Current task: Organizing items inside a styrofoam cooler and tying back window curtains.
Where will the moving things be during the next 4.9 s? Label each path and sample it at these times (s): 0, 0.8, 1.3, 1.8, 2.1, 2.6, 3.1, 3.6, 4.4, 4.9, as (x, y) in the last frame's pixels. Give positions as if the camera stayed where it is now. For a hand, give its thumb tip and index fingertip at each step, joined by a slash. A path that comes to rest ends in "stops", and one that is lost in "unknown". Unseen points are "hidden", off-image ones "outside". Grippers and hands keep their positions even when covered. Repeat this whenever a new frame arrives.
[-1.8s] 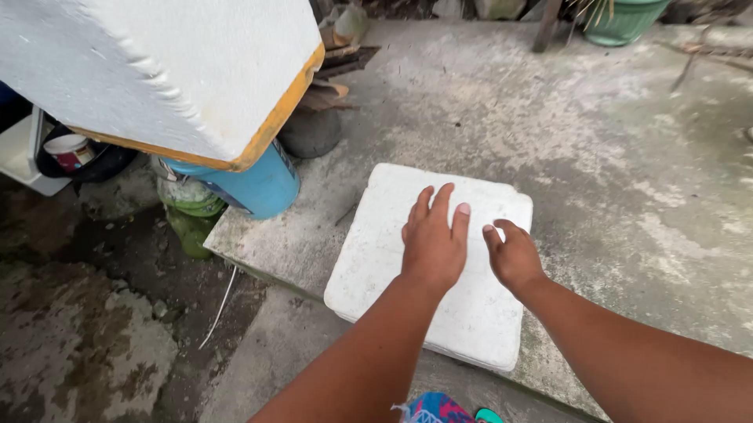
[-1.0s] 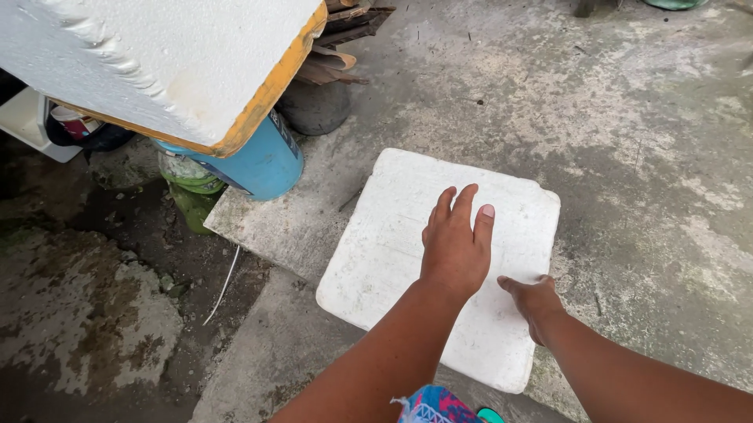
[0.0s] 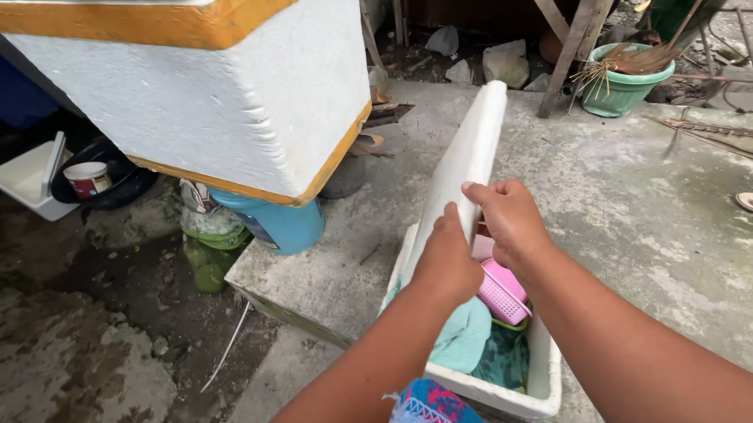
white styrofoam cooler lid: (456, 194) (439, 206) (440, 212) (422, 223) (414, 217) (424, 207) (397, 201) (395, 199) (460, 274) (441, 297)
mint green lace curtain: (456, 331) (456, 331) (456, 331) (445, 324) (445, 320) (463, 266) (440, 254) (458, 189) (493, 183) (468, 185)
pink perforated plastic basket: (500, 296) (483, 286) (480, 282) (477, 291) (477, 291) (477, 291) (477, 291) (477, 291) hidden hidden
left hand: (470, 264)/(445, 202) (430, 254)/(416, 205) (440, 262)/(420, 203) (422, 268)/(452, 225) (408, 248)/(437, 215) (419, 242)/(448, 214) (387, 226)/(413, 197) (391, 218)/(411, 184) (407, 279)/(417, 247) (445, 247)/(446, 246)
right hand: (468, 185)/(484, 193) (504, 299)/(505, 308) (476, 311)/(494, 302) (437, 337)/(451, 342) (453, 320)/(466, 322) (495, 229)/(513, 233) (484, 218)/(486, 204) (558, 97)/(550, 101) (597, 87)/(573, 80) (546, 94)/(535, 86)

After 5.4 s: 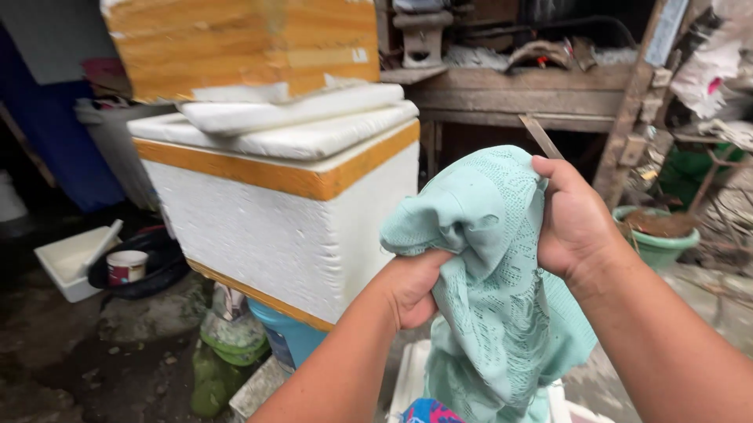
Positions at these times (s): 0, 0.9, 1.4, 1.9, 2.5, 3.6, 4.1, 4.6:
mint green lace curtain: (494, 276) (366, 108) (347, 108) (314, 75) (280, 9) (272, 38) (211, 13) (211, 13)
left hand: (465, 238)/(485, 242) outside outside/(375, 8) outside outside outside outside (467, 233)/(478, 218)
right hand: (532, 159)/(492, 164) (421, 64)/(432, 45) outside outside outside outside outside (502, 206)/(494, 207)

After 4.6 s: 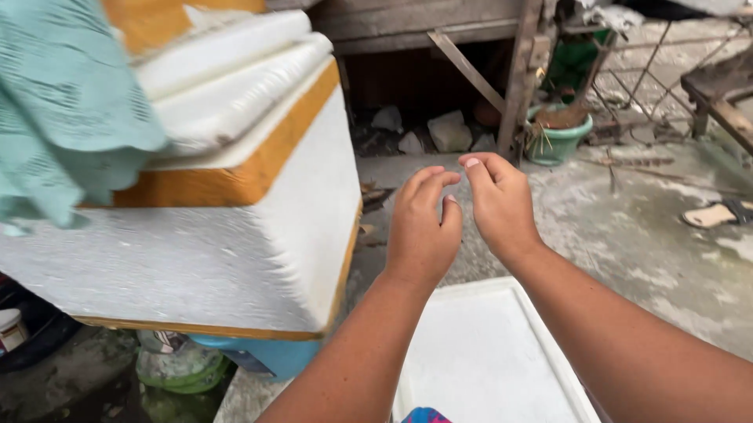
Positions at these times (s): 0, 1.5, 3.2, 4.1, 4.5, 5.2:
white styrofoam cooler lid: (488, 364) (472, 340) outside outside outside outside
mint green lace curtain: (59, 118) hidden outside outside outside outside
left hand: (449, 199)/(455, 179) (504, 362)/(483, 335) outside unknown
right hand: (474, 159)/(463, 160) (541, 338)/(557, 355) outside outside outside outside

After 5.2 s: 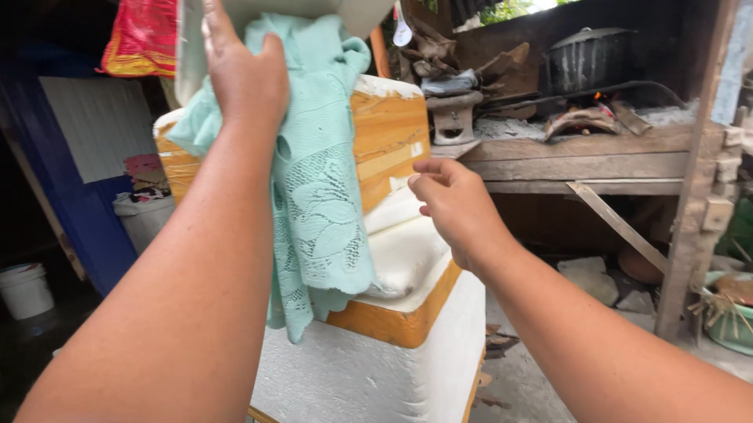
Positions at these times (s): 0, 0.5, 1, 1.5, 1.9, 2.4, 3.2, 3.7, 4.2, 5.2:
left hand: (267, 33)/outside (341, 80)/(312, 57) outside outside outside outside outside outside outside outside
right hand: (414, 179)/(414, 168) (470, 248)/(465, 239) outside outside outside outside outside outside outside outside

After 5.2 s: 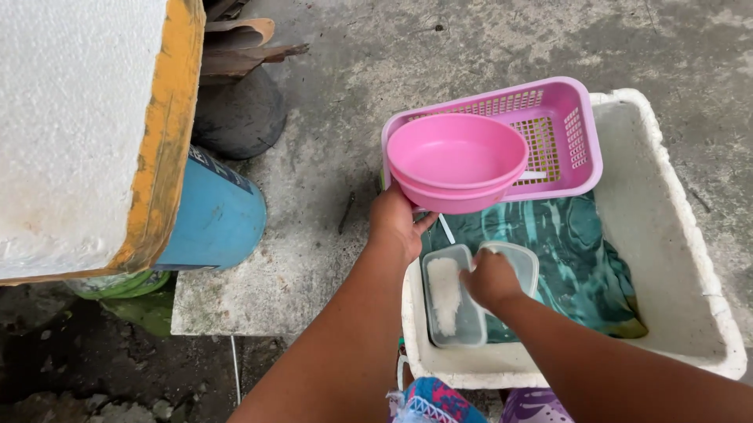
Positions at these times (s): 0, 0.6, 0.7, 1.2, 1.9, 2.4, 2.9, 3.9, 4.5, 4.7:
pink perforated plastic basket: (500, 143) (514, 134) (513, 133) (511, 136) (503, 127) (507, 135) (516, 125) outside hidden hidden
stacked pink plastic bowls: (456, 160) (465, 162) (463, 162) (462, 163) (451, 156) (456, 163) (461, 158) (74, 14) outside outside
green plastic basket: (535, 150) (536, 138) (534, 139) (539, 139) (537, 126) (545, 134) (559, 127) (307, 150) outside outside
clear rectangular container with white granules: (452, 296) (452, 296) (452, 296) (452, 296) (471, 273) (468, 265) (485, 239) hidden outside outside
clear squarish plastic container: (513, 270) (513, 270) (513, 270) (513, 270) (491, 296) (483, 296) (485, 271) hidden hidden outside
white plastic fork: (446, 228) hidden hidden hidden (522, 240) (520, 241) hidden hidden outside outside
left hand: (405, 176)/(417, 176) (413, 182)/(426, 179) (413, 183)/(425, 179) (413, 187)/(424, 181) (407, 183)/(416, 179) (411, 190)/(421, 188) (417, 188)/(426, 182) outside/(42, 175) outside unknown
right hand: (461, 274)/(476, 265) (421, 250)/(423, 222) (423, 245)/(423, 220) (461, 214)/(458, 208) (493, 267)/(516, 268) (485, 262)/(507, 251) (495, 234)/(501, 228) (339, 173)/(353, 155) outside outside

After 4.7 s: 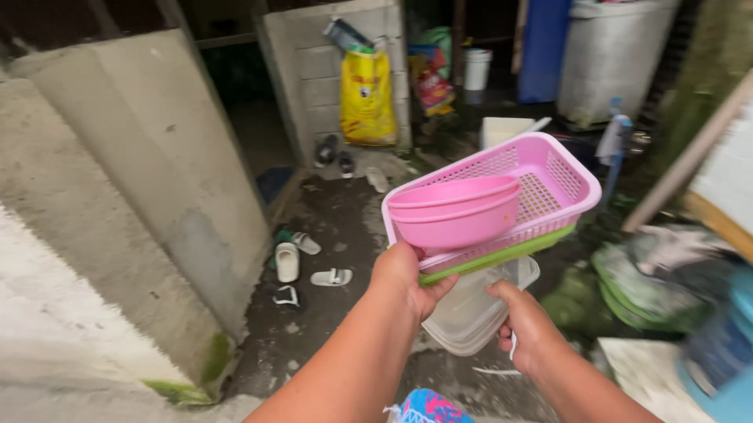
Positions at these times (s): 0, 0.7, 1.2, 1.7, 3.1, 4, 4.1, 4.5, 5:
pink perforated plastic basket: (497, 202) (333, 120) (311, 80) (274, 62) (202, 50) (160, 45) (160, 41) (173, 40) (186, 34)
stacked pink plastic bowls: (454, 210) (312, 130) (295, 88) (261, 71) (194, 57) (151, 52) (151, 47) (163, 46) (178, 40)
green plastic basket: (500, 255) (345, 150) (322, 103) (288, 82) (218, 66) (175, 59) (174, 55) (184, 54) (197, 46)
clear rectangular container with white granules: (476, 300) (367, 168) (340, 115) (303, 89) (229, 73) (189, 68) (189, 64) (197, 63) (206, 54)
clear squarish plastic container: (465, 324) (359, 181) (335, 123) (302, 95) (232, 73) (188, 68) (186, 65) (192, 62) (201, 55)
white plastic fork: (513, 344) (390, 202) (357, 136) (329, 116) hidden hidden hidden hidden hidden
left hand: (420, 240)/(433, 235) (294, 142)/(300, 143) (285, 105)/(288, 105) (257, 86)/(260, 84) (186, 62)/(190, 67) (147, 58)/(148, 62) (146, 56)/(147, 61) (157, 53)/(159, 58) (168, 46)/(175, 51)
right hand: (493, 286)/(495, 295) (374, 163)/(377, 170) (345, 115)/(349, 120) (307, 87)/(312, 91) (231, 68)/(234, 73) (192, 63)/(199, 71) (191, 62)/(198, 70) (199, 60)/(205, 68) (209, 52)/(215, 58)

